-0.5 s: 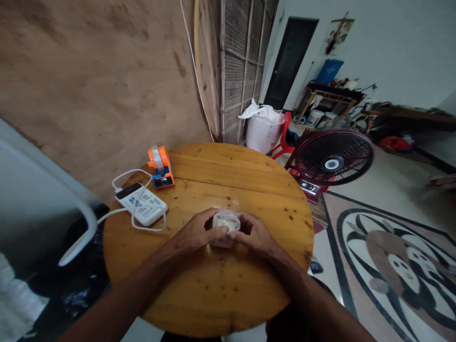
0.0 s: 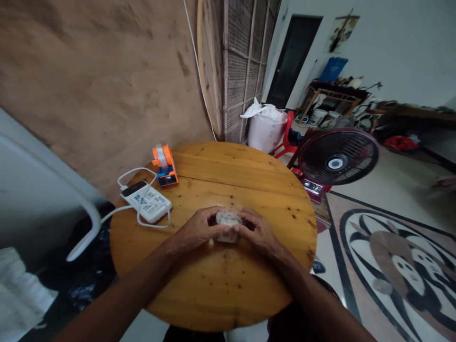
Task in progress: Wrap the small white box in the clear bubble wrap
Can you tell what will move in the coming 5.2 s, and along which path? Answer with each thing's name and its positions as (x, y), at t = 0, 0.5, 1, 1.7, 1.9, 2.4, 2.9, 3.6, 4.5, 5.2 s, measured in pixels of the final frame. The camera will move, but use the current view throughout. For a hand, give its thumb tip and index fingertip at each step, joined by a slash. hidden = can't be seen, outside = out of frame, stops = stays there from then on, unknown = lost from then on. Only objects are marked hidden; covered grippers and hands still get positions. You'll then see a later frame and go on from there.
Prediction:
left hand: (231, 228)/(234, 217) (229, 230)/(236, 214) (228, 231)/(236, 214) (228, 230)/(235, 216) (228, 229)/(234, 215) (227, 221)/(234, 213) (227, 222)/(233, 213) (224, 225)/(230, 204) (223, 225)/(232, 205) (222, 225)/(233, 208)
right hand: (234, 227)/(230, 221) (235, 226)/(226, 216) (237, 222)/(232, 212) (233, 224)/(227, 224) (232, 227)/(225, 226) (233, 240)/(228, 219) (233, 235)/(232, 213) (234, 232)/(236, 214) (234, 217)/(231, 213) (235, 213)/(232, 217)

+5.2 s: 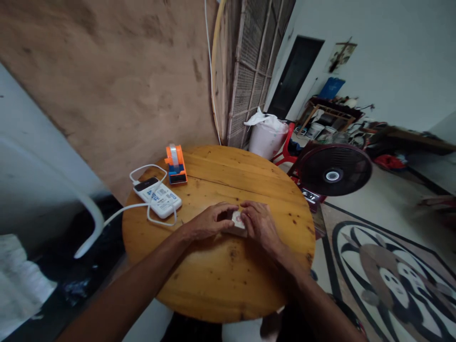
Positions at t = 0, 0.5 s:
right hand: (244, 214)/(241, 217) (274, 244)/(269, 231)

